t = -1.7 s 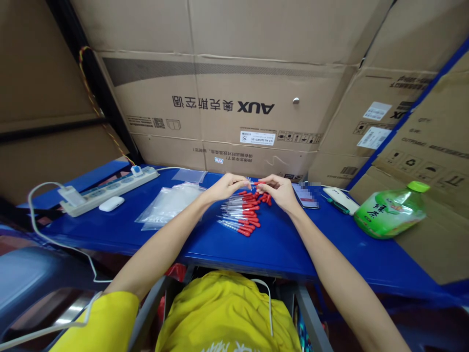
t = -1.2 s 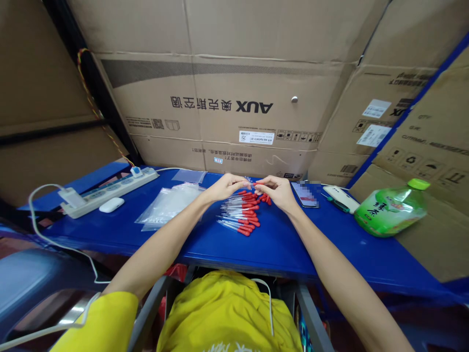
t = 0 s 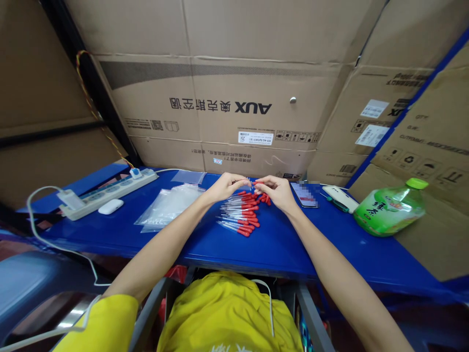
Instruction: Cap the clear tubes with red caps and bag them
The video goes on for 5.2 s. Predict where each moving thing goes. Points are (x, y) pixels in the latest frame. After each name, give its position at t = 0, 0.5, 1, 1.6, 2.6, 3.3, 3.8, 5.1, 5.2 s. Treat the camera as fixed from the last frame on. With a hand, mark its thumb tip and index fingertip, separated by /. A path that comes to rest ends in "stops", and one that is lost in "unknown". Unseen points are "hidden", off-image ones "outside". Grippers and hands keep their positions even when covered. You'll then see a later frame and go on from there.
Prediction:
clear tube: (244, 182) (245, 182) (244, 180) (244, 182) (245, 177) (237, 192) hidden hidden hidden
red cap: (259, 183) (258, 182) (259, 181) (259, 184) (259, 178) (247, 191) hidden hidden hidden
left hand: (248, 182)/(251, 187) (250, 184)/(252, 189) (251, 182)/(250, 182) (250, 182)/(252, 186) (252, 177)/(253, 180) (240, 192)/(240, 193) (235, 188)/(238, 189) stops
right hand: (256, 185)/(256, 184) (254, 187)/(254, 185) (256, 186)/(255, 181) (256, 187)/(258, 185) (257, 178)/(259, 178) (264, 179)/(262, 178) (276, 184)/(272, 184) (270, 191)/(267, 188) (269, 190)/(266, 187)

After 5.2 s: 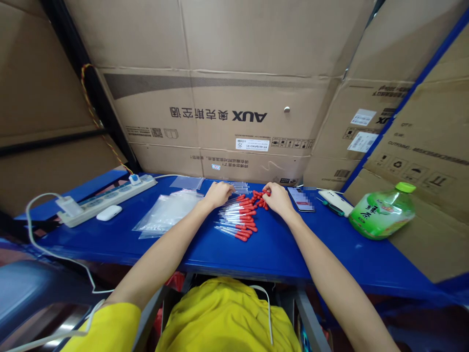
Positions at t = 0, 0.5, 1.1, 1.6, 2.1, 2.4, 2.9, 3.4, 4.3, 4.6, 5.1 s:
clear tube: (234, 189) (241, 187) stops
red cap: (265, 193) (256, 188) (253, 187) (253, 186) (253, 188) stops
left hand: (230, 191)/(234, 192) (243, 187)/(245, 190) (249, 189)/(249, 193) (248, 186)/(250, 196) (248, 190)/(248, 195) (248, 191)/(248, 194) (245, 188)/(246, 196) (248, 192)/(247, 197) (248, 193)/(250, 194) (246, 190)/(247, 191) (245, 188)/(247, 195)
right hand: (267, 195)/(263, 192) (257, 192)/(254, 189) (252, 191)/(250, 188) (252, 189)/(250, 187) (252, 191)/(250, 190) (252, 192)/(250, 191) (251, 191)/(251, 190) (252, 192)/(250, 192) (251, 194)/(250, 192) (254, 191)/(252, 188) (254, 191)/(253, 189)

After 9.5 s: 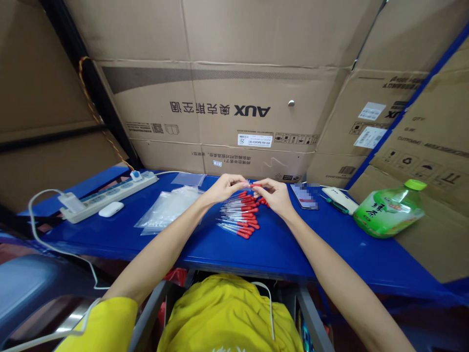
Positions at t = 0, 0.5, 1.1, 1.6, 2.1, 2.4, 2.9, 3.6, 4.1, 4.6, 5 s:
clear tube: (244, 183) (244, 185) (244, 183) (244, 184) (243, 183) (243, 183) (244, 183) (243, 184) (244, 184) (236, 194) hidden
red cap: (257, 185) (256, 187) (259, 183) (258, 185) (257, 184) (258, 184) (258, 185) (256, 186) (257, 184) (246, 193) hidden
left hand: (249, 185)/(249, 189) (251, 188)/(248, 193) (249, 183)/(249, 186) (249, 186)/(248, 191) (250, 184)/(247, 189) (249, 183)/(248, 187) (249, 183)/(246, 189) (250, 186)/(246, 191) (251, 185)/(249, 189) (240, 193)/(239, 194) (236, 190)/(238, 190)
right hand: (253, 188)/(253, 186) (250, 192)/(249, 188) (256, 187)/(257, 184) (254, 189)/(254, 188) (254, 186)/(254, 185) (256, 186)/(256, 184) (255, 188)/(255, 187) (252, 190)/(254, 189) (255, 185)/(256, 184) (265, 182)/(263, 180) (273, 182)/(269, 183)

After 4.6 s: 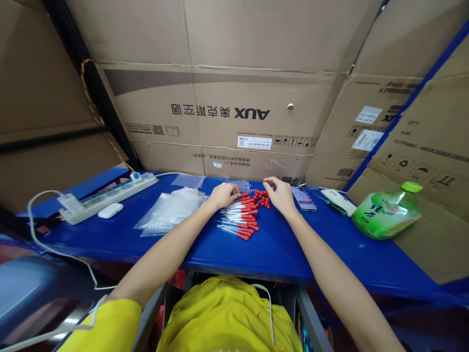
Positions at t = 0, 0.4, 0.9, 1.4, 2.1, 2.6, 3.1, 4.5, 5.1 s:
clear tube: hidden hidden hidden hidden (234, 184) (238, 184) (244, 185) stops
red cap: hidden hidden hidden (273, 193) (273, 193) (278, 188) (262, 187) (254, 190) (255, 188)
left hand: (240, 194)/(238, 196) (235, 192)/(237, 192) (231, 192)/(234, 193) (235, 194)/(236, 194) (231, 189)/(235, 186) (238, 187)/(238, 188) (245, 188)/(245, 189) (251, 190)/(250, 196) (250, 189)/(251, 192)
right hand: (265, 184)/(263, 181) (273, 184)/(269, 184) (274, 196)/(269, 188) (274, 197)/(270, 188) (271, 194)/(273, 192) (279, 189)/(277, 187) (263, 189)/(259, 188) (253, 192)/(250, 192) (255, 190)/(253, 189)

